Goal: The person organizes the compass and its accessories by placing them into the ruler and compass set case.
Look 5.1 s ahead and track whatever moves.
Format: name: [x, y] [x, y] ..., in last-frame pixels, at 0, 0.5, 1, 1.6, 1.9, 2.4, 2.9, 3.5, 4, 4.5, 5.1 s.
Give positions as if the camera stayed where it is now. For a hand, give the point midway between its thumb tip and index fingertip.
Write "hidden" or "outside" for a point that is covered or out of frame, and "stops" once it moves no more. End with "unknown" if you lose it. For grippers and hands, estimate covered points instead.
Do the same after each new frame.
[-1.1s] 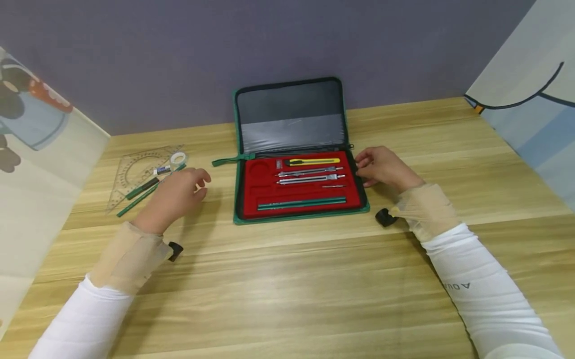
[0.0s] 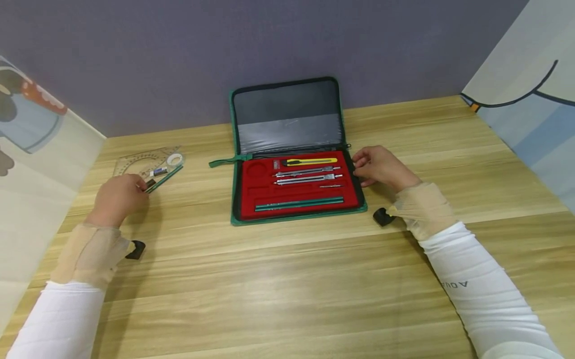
green pencil: [150, 190] [151, 191] [153, 192] [162, 189] [170, 187] [189, 186] [206, 189] [227, 191] [240, 193] [257, 194] [279, 199]
left hand: [142, 194] [141, 196] [145, 196] [153, 192] [163, 189] [183, 189] [199, 192] [220, 194] [232, 193] [250, 197] [272, 200]

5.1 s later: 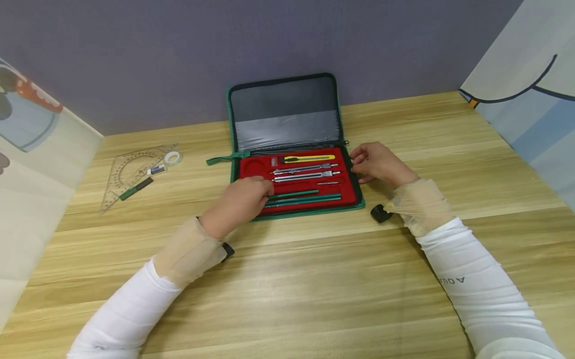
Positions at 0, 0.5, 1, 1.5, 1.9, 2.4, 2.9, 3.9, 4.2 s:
green pencil: [277, 196] [289, 197] [295, 196] stops
left hand: [270, 198] [284, 196] [291, 196] [294, 195] [293, 195] [292, 196] [293, 195] [249, 198] [229, 198]

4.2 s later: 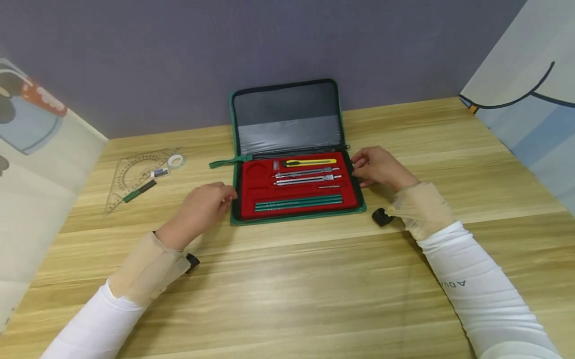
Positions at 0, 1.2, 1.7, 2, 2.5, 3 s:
small black lead case: [147, 185] [147, 185] [148, 186] [150, 185] [153, 183] [162, 179]
left hand: [231, 201] [137, 193] [140, 188] [146, 186] [150, 184] [159, 181]

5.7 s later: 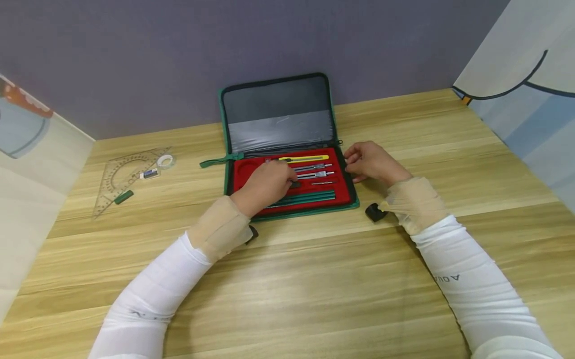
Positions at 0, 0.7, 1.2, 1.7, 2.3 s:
left hand: [297, 183] [301, 180] [303, 179] [303, 178] [269, 174]

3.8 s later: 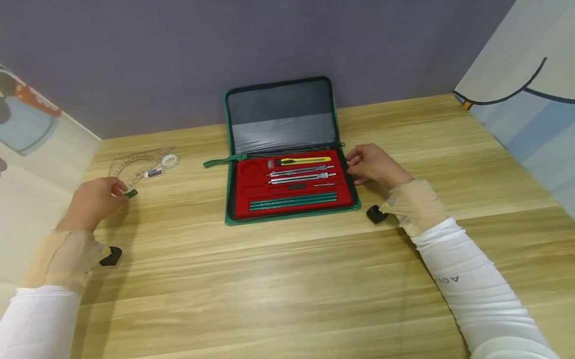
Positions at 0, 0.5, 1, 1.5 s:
small green lead case: [130, 194] [133, 194] [135, 194] [147, 193]
left hand: [124, 195] [129, 194] [131, 196] [144, 195]

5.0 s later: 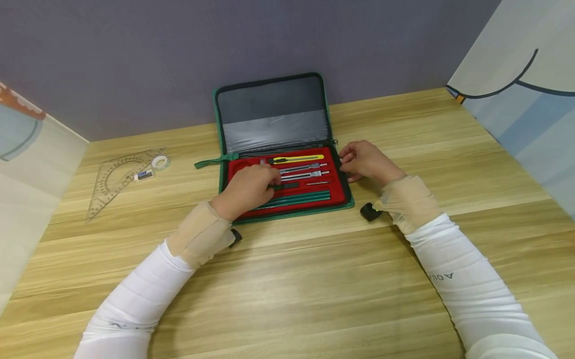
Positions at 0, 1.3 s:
left hand: [276, 187] [225, 182]

